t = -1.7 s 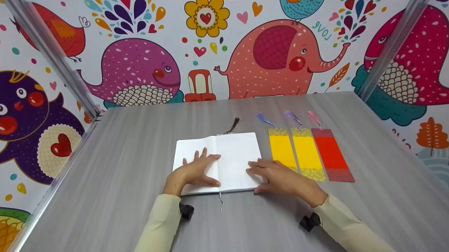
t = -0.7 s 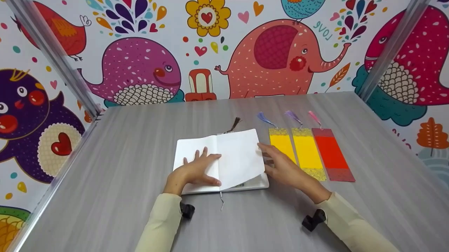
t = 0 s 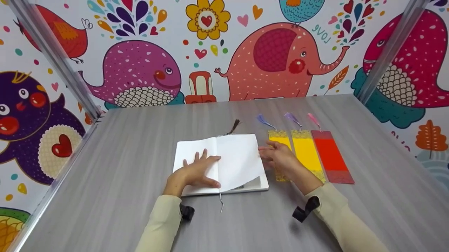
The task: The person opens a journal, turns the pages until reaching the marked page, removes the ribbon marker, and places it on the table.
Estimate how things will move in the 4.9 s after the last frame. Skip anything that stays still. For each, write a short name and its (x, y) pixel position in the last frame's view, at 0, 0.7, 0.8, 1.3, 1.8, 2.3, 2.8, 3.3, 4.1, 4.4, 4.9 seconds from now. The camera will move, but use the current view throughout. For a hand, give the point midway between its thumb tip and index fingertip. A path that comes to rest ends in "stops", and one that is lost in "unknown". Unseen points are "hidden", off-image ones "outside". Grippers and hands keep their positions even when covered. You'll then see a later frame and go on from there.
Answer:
left hand: (220, 174) (220, 174) (219, 173) (204, 159) (192, 141) (194, 141) (188, 148) (176, 155) (205, 171) stops
right hand: (263, 149) (257, 152) (257, 151) (249, 145) (232, 143) (214, 160) (207, 171) (212, 187) (217, 193) (218, 192) (219, 183)

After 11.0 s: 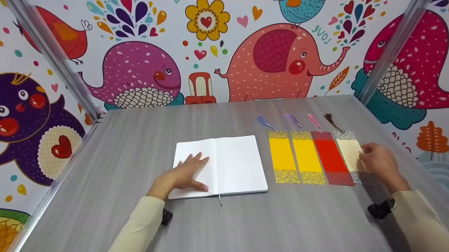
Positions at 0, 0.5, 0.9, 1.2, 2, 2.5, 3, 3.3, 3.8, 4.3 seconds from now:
green journal with white pages: (217, 166) (217, 166) (217, 165) (217, 165) (217, 165) (217, 164) (219, 162) (226, 162) (236, 160) hidden
left hand: (207, 176) (200, 177) (192, 175) (186, 168) (173, 162) (177, 149) (196, 137) (209, 134) (232, 134) unknown
right hand: (359, 156) (325, 146) (291, 150) (273, 160) (259, 175) (259, 176) (260, 175) (261, 174) (261, 171) unknown

